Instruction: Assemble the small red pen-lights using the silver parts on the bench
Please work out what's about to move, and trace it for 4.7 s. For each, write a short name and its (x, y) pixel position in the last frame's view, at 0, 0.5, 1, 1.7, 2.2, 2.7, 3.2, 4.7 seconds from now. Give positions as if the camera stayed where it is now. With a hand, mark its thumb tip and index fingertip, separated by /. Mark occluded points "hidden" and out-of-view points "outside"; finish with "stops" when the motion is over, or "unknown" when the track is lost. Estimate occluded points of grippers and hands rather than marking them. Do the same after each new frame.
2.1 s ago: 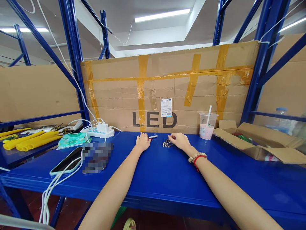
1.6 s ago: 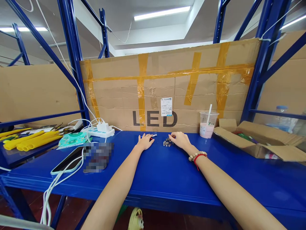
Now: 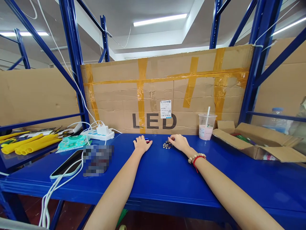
bunch of red and blue pen-light tubes: (147, 141) (147, 141) (146, 143) (146, 141) (146, 140) (145, 140) (143, 140) (137, 141)
left hand: (152, 140)/(143, 137) (150, 141)/(146, 137) (143, 133)/(146, 131) (148, 144)/(146, 143) (151, 141)/(147, 134) (148, 140)/(147, 137) (144, 141)/(144, 140) (153, 135)/(151, 135)
right hand: (169, 138)/(172, 143) (169, 138)/(172, 143) (169, 137)/(171, 143) (169, 138)/(172, 143) (169, 138)/(172, 143) (169, 138)/(172, 144) (168, 137)/(171, 143) (158, 145)/(160, 146)

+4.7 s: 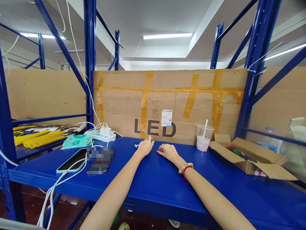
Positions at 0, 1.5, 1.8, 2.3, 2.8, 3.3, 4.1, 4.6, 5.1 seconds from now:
left hand: (154, 141)/(152, 141) (158, 149)/(156, 146) (157, 147)/(156, 146) (156, 148)/(156, 147) (159, 146)/(157, 146) (157, 146)/(157, 146) (156, 147)/(155, 146) (156, 147)/(155, 146) (154, 142)/(152, 142)
right hand: (158, 151)/(160, 152) (159, 150)/(161, 151) (160, 150)/(162, 151) (160, 148)/(161, 150) (159, 142)/(158, 143) (157, 145)/(157, 145) (162, 149)/(164, 151) stops

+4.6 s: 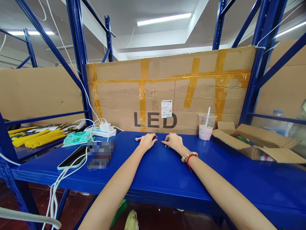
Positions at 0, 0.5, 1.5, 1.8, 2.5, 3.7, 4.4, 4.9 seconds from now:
right hand: (162, 141)/(166, 143) (163, 141)/(167, 143) (159, 135)/(159, 135) (158, 134)/(158, 135) (164, 135)/(162, 136) (166, 140)/(164, 140) (163, 141)/(162, 141) (163, 141)/(163, 143)

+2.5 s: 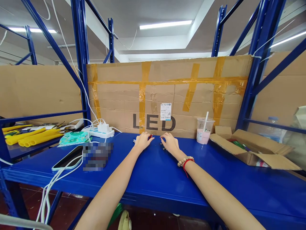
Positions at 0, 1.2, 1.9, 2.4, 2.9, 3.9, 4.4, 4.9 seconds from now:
right hand: (162, 138)/(160, 138) (164, 142)/(163, 142) (161, 143)/(160, 144) (161, 144)/(161, 145) (158, 136)/(157, 136) (169, 138)/(168, 138) (167, 140)/(165, 141) (165, 141)/(165, 142)

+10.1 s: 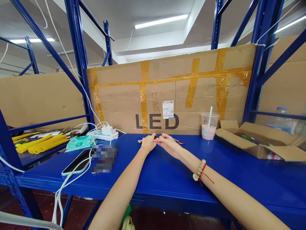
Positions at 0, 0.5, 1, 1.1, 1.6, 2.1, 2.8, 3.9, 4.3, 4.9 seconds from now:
red pen-light tube: (155, 137) (156, 138) (161, 135) (162, 135) (163, 136) (162, 135) (152, 135) (153, 136) hidden hidden
left hand: (156, 139)/(155, 139) (156, 139)/(156, 139) (166, 133)/(162, 137) (167, 133)/(163, 138) (169, 135)/(164, 138) (169, 133)/(162, 137) (159, 133)/(156, 136) (158, 135)/(158, 138) (161, 139)/(158, 144) (165, 141)/(161, 143)
right hand: (156, 141)/(166, 139) (157, 142)/(166, 138) (162, 139)/(171, 136) (163, 139)/(172, 135) (164, 139)/(173, 137) (165, 139)/(173, 135) (161, 138)/(171, 136) (172, 137)/(177, 134) (176, 140)/(178, 137) (175, 141)/(176, 138)

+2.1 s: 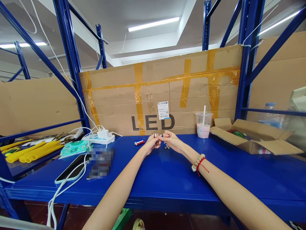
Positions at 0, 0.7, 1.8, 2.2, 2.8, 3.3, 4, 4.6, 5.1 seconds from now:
red pen-light tube: (158, 136) (148, 136) (150, 137) hidden hidden hidden hidden hidden hidden
small silver pen-light part: hidden hidden (168, 137) (171, 140) (173, 138) (173, 139) (173, 138) (175, 138) (162, 142)
left hand: (164, 134)/(158, 138) (155, 134)/(152, 137) (154, 136)/(154, 139) (157, 140)/(155, 145) (161, 142)/(157, 144) (159, 143)/(157, 143) (159, 145)/(157, 143) (159, 145)/(157, 143) (161, 140)/(159, 143)
right hand: (160, 140)/(169, 135) (156, 139)/(166, 137) (168, 137)/(173, 134) (171, 140)/(174, 138) (171, 141)/(172, 138) (172, 142)/(172, 139) (172, 142)/(172, 138) (172, 141)/(174, 136) (160, 147)/(163, 140)

